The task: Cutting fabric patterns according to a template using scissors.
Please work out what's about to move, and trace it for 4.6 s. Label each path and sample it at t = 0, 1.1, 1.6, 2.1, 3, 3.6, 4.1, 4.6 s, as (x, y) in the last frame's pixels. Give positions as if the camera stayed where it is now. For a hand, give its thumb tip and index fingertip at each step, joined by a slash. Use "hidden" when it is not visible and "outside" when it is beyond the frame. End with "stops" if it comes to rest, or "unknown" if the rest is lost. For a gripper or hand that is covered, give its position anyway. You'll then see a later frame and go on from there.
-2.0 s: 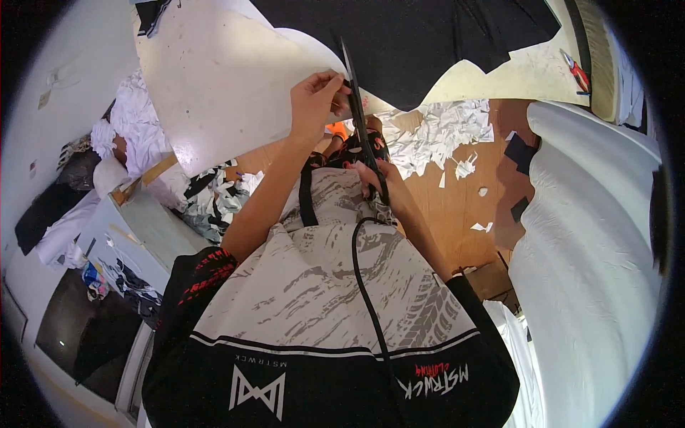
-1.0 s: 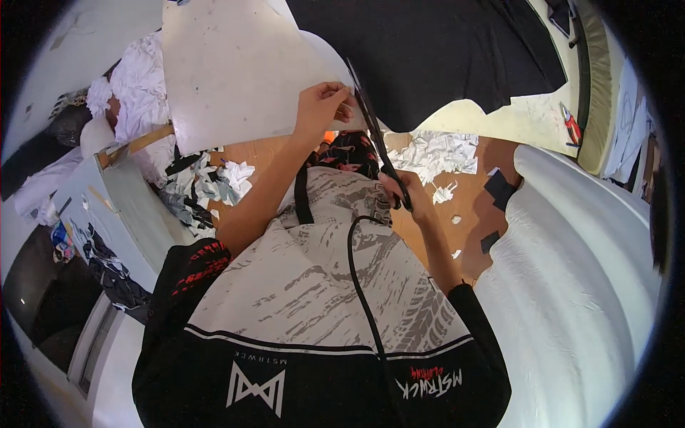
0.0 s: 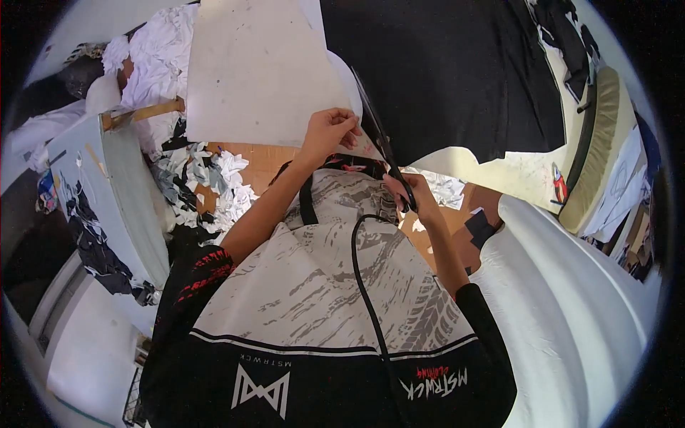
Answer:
large black tailor's scissors: (384, 144) (387, 109) (395, 104) (390, 138) (388, 149) (389, 152) (393, 158) (391, 137)
black fabric shirt panel with white margins: (444, 75) (441, 67) (435, 64) (448, 77) (478, 129) stops
left hand: (355, 117)/(357, 121) (348, 132)/(350, 136) (338, 139)/(339, 144) (310, 97)/(304, 93) (386, 93)/(385, 98) (384, 97)/(383, 101) (381, 95)/(380, 98) (383, 100)/(380, 107)
right hand: (384, 178)/(393, 194) (400, 143)/(422, 157) (410, 139)/(433, 148) (397, 176)/(410, 190) (374, 183)/(378, 201) (376, 188)/(378, 203) (382, 196)/(383, 210) (378, 170)/(383, 190)

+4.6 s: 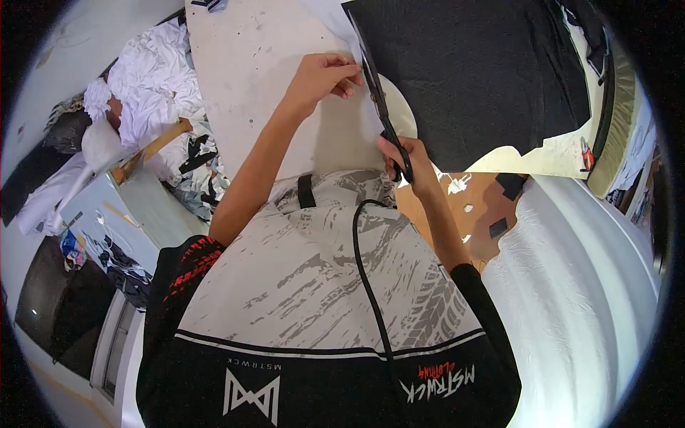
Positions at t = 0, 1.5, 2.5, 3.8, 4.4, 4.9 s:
large black tailor's scissors: (380, 102) (390, 114) (385, 115) (384, 98) (384, 89) (368, 57)
black fabric shirt panel with white margins: (471, 73) (484, 61) stops
left hand: (358, 66)/(358, 74) (337, 27)/outside (332, 28)/outside (338, 27)/outside (344, 30)/outside (342, 38)/outside
right hand: (375, 140)/(388, 160) (387, 155)/(396, 176) (381, 156)/(395, 176) (380, 133)/(394, 157) (377, 132)/(395, 154) (362, 100)/(381, 124)

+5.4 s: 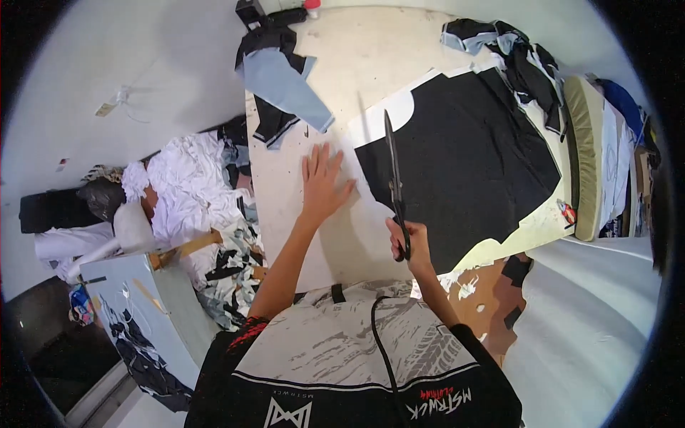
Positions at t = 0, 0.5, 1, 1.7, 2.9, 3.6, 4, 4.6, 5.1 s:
large black tailor's scissors: (396, 190) (451, 221) (482, 214) (531, 163) (501, 263) (500, 261) (502, 263) (501, 250) (497, 239)
black fabric shirt panel with white margins: (462, 160) (472, 160) (452, 175) (446, 140) (482, 157) stops
left hand: (353, 183)/(342, 153) (398, 210)/(401, 169) (429, 176)/(421, 138) (393, 77)/(373, 53) (467, 248)/(477, 236) stops
right hand: (385, 221)/(395, 241) (431, 236)/(435, 247) (462, 240)/(467, 249) (521, 180)/(526, 189) (504, 288)/(505, 297) (503, 284)/(507, 293) (504, 287)/(510, 295) (504, 271)/(510, 281) (501, 262)/(505, 270)

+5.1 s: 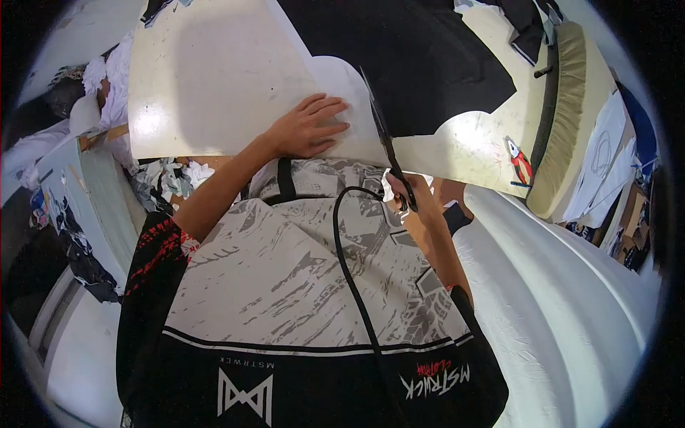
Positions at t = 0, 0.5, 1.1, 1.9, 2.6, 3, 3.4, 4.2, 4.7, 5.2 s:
large black tailor's scissors: (387, 144) (395, 142) (388, 114) (410, 106) (401, 87) (402, 85) (395, 69) (386, 62) (376, 131) (354, 107)
left hand: (330, 142)/(348, 126) (330, 142)/(344, 128) (328, 142)/(342, 127) (325, 143)/(343, 128) (328, 147)/(342, 131) (327, 148)/(342, 133) (327, 149)/(342, 133) (328, 151)/(342, 134) (305, 98)/(300, 90) (312, 54)/(318, 68)
right hand: (385, 176)/(392, 191) (393, 175)/(409, 190) (399, 153)/(415, 166) (430, 138)/(449, 149) (426, 117)/(451, 122) (430, 115)/(455, 117) (429, 89)/(456, 88) (422, 88)/(447, 75) (390, 166)/(402, 183) (359, 145)/(373, 164)

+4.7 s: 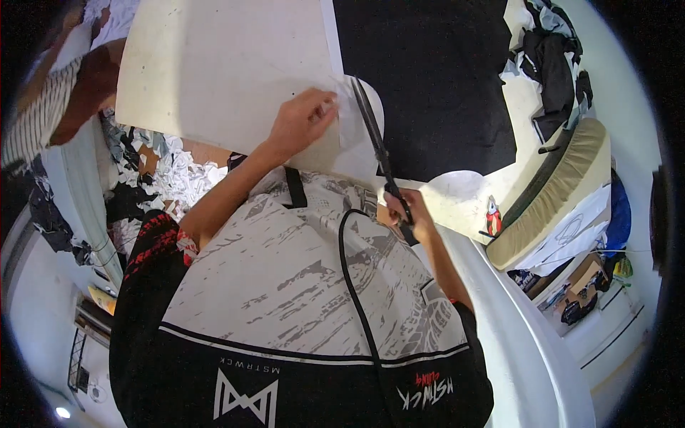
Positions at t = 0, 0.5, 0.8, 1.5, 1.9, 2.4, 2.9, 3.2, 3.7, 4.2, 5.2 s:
large black tailor's scissors: (382, 157) (373, 134) (372, 134) (370, 132) (367, 131) (365, 104) (368, 94) (371, 70) (376, 44) (376, 19) outside
black fabric shirt panel with white margins: (433, 77) (438, 79) (442, 83) (443, 82) (442, 84) (445, 71) (445, 57) (448, 44) (458, 47) (457, 37) (452, 15)
left hand: (333, 112)/(331, 102) (356, 74)/(353, 85) (355, 73)/(356, 85) (353, 76)/(353, 81) (353, 77)/(352, 81) (353, 79)/(354, 84) (354, 79)/(355, 86) (356, 80)/(356, 87) (357, 87)/(360, 93) (361, 89)/(363, 95) (362, 90)/(362, 96)
right hand: (385, 193)/(391, 209) (367, 170)/(373, 188) (366, 173)/(373, 188) (363, 171)/(369, 188) (355, 170)/(363, 186) (358, 146)/(364, 167) (362, 130)/(368, 153) (366, 103)/(373, 128) (371, 77)/(373, 102) (365, 50)/(378, 80) outside/(374, 16)

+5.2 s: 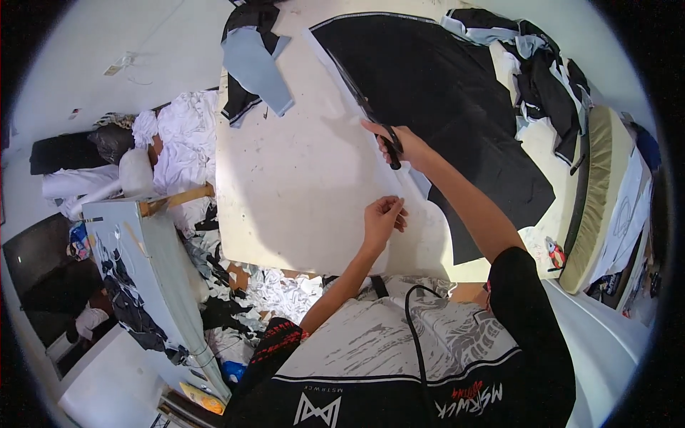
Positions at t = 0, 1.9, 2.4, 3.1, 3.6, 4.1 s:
large black tailor's scissors: (370, 113) (389, 137) (500, 175) (434, 182) (443, 166) (493, 178)
black fabric shirt panel with white margins: (433, 112) (474, 157) (486, 157) stops
left hand: (400, 199)/(403, 202) (446, 252)/(442, 250) (435, 233)/(431, 203) (430, 247)/(436, 230) (429, 226)/(427, 207) (459, 286)/(456, 278)
right hand: (364, 125)/(385, 142) (384, 161)/(400, 178) (484, 208)/(490, 213) (428, 226)/(436, 216) (439, 207)/(450, 197) (479, 209)/(493, 212)

